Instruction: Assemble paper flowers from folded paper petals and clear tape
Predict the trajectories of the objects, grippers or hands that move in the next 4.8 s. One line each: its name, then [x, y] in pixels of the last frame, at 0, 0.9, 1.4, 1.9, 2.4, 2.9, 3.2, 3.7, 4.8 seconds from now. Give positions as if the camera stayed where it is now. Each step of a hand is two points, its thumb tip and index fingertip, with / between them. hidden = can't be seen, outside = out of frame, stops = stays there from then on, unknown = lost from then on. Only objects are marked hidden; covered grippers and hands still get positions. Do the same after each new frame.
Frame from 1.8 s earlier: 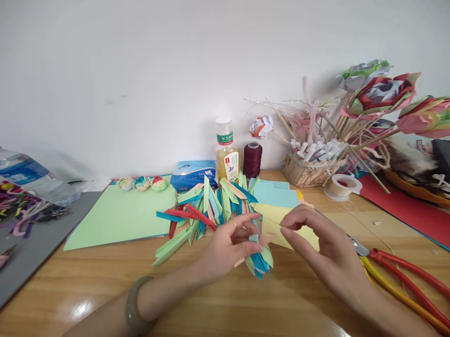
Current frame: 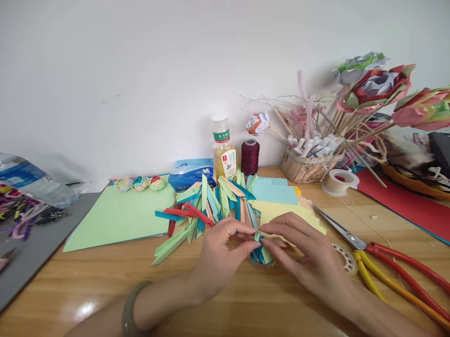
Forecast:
green, blue and peach paper flower: [262, 250] [267, 268] [263, 258] [264, 259] [264, 258] [267, 263] [267, 266] [263, 259] [261, 259]
left hand: [257, 241]/[256, 236] [268, 256]/[251, 252] [259, 243]/[256, 242] [259, 243]/[257, 242] [255, 242]/[258, 248] [258, 245]/[259, 244] [259, 250]/[261, 247] [256, 245]/[257, 244] [250, 240]/[260, 237]
right hand: [267, 240]/[256, 234] [263, 248]/[268, 256] [260, 236]/[264, 243] [265, 239]/[269, 246] [269, 245]/[268, 248] [266, 243]/[265, 248] [267, 245]/[265, 251] [265, 241]/[266, 247] [272, 241]/[263, 246]

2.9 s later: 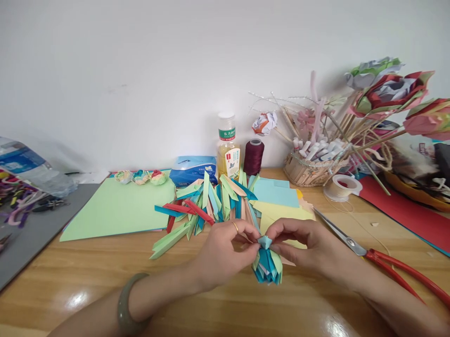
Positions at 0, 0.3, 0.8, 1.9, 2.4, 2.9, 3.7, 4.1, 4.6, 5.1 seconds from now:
green, blue and peach paper flower: [267, 263] [268, 266] [263, 259] [262, 259] [256, 228] [257, 239] [256, 241] [254, 246] [263, 248] [264, 253]
left hand: [259, 245]/[260, 244] [260, 250]/[262, 247] [257, 245]/[258, 244] [251, 240]/[262, 237] [250, 237]/[258, 243] [253, 237]/[252, 241] [247, 228]/[238, 230] [255, 222]/[250, 226] [260, 236]/[256, 230] [261, 247]/[264, 240]
right hand: [268, 243]/[266, 248] [268, 246]/[266, 252] [266, 241]/[267, 248] [273, 242]/[264, 247] [275, 232]/[275, 232] [262, 230]/[273, 245] [266, 232]/[274, 247] [265, 257]/[257, 236] [265, 232]/[258, 228] [263, 242]/[255, 232]

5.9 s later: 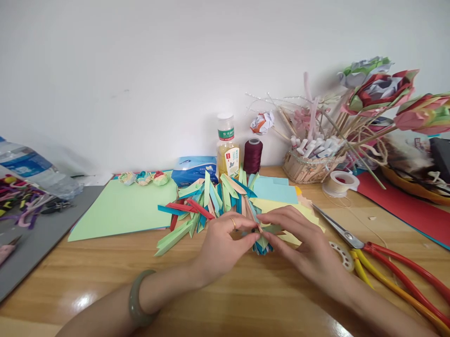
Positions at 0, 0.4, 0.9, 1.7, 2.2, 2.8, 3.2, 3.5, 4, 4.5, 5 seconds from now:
green, blue and peach paper flower: [263, 240] [263, 242] [268, 261] [264, 252] [268, 261] [258, 277] [259, 278] [261, 278] [276, 245] [267, 241] [265, 257]
left hand: [256, 233]/[258, 228] [261, 235]/[257, 232] [265, 237]/[256, 237] [257, 219]/[262, 226] [249, 211]/[279, 237] [253, 240]/[297, 255] [255, 239]/[298, 256] [258, 232]/[293, 256] [266, 247]/[261, 231] [258, 235]/[268, 242] [260, 242]/[268, 245]
right hand: [266, 232]/[256, 222] [265, 231]/[266, 237] [263, 234]/[269, 241] [265, 233]/[269, 237] [273, 238]/[280, 243] [270, 251]/[278, 257] [269, 252]/[276, 256] [266, 247]/[273, 254] [270, 230]/[280, 236] [303, 232]/[293, 219] [272, 247]/[258, 239]

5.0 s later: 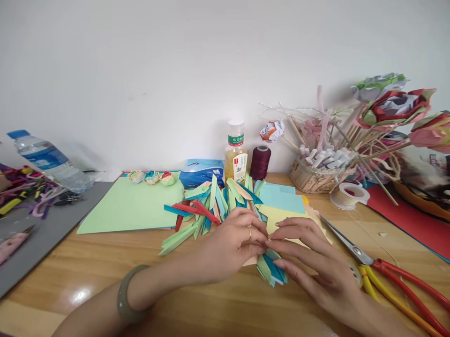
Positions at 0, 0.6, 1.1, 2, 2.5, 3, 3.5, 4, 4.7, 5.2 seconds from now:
green, blue and peach paper flower: [271, 266] [273, 262] [275, 262] [274, 277] [272, 274] [269, 273] [269, 278] [275, 264] [265, 231] [264, 233]
left hand: [267, 249]/[274, 253] [265, 248]/[275, 246] [266, 248]/[276, 243] [272, 254]/[262, 251] [270, 254]/[261, 250] [266, 253]/[261, 247] [259, 257]/[257, 254] [263, 244]/[263, 234] [255, 238]/[261, 244] [258, 229]/[251, 234]
right hand: [279, 256]/[265, 246] [270, 241]/[267, 237] [271, 246]/[274, 245] [272, 249]/[274, 253] [270, 247]/[273, 252] [267, 249]/[274, 256] [275, 256]/[273, 260] [288, 251]/[277, 255] [271, 237]/[275, 248] [270, 236]/[278, 251]

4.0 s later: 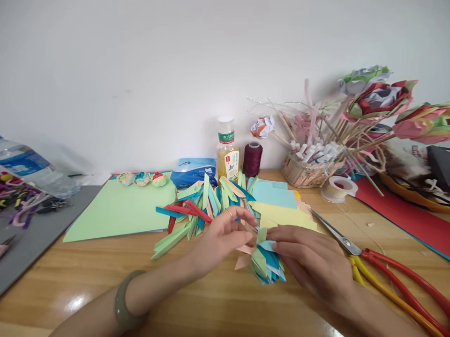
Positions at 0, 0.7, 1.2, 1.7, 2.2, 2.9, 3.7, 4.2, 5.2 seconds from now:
green, blue and peach paper flower: [266, 261] [257, 229] [257, 230] [258, 233] [262, 243] [263, 248] [262, 260] [260, 264] [251, 238]
left hand: [254, 242]/[255, 232] [247, 236]/[253, 242] [250, 227]/[244, 232] [250, 226]/[241, 233] [256, 227]/[249, 229] [259, 244]/[265, 231] [262, 243]/[252, 240] [261, 240]/[250, 240] [262, 250]/[264, 223]
right hand: [280, 247]/[268, 252] [262, 234]/[267, 244] [262, 233]/[271, 248] [267, 233]/[273, 249] [285, 222]/[278, 223] [268, 241]/[263, 237] [260, 240]/[266, 245] [264, 241]/[266, 250] [260, 237]/[266, 251]

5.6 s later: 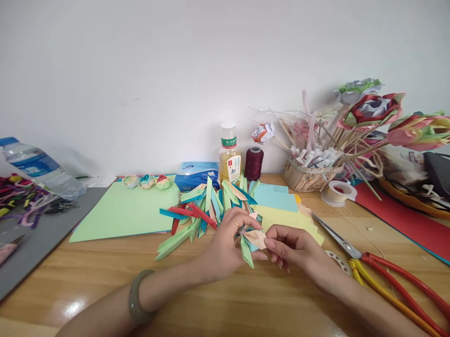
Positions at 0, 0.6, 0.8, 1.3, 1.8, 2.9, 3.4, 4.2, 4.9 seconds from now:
green, blue and peach paper flower: [252, 240] [249, 230] [254, 232] [262, 254] [260, 257] [256, 261] [255, 261] [257, 250] [251, 231]
left hand: [271, 257]/[261, 231] [267, 253]/[255, 215] [259, 242]/[255, 216] [258, 229]/[263, 230] [261, 241]/[256, 239] [267, 241]/[252, 241] [261, 243]/[254, 239] [262, 247]/[265, 233] [250, 238]/[254, 219]
right hand: [263, 239]/[270, 254] [268, 227]/[273, 239] [276, 221]/[268, 217] [268, 235]/[267, 243] [261, 240]/[261, 243] [255, 241]/[258, 247] [258, 244]/[259, 252] [271, 245]/[264, 249] [259, 237]/[267, 248]

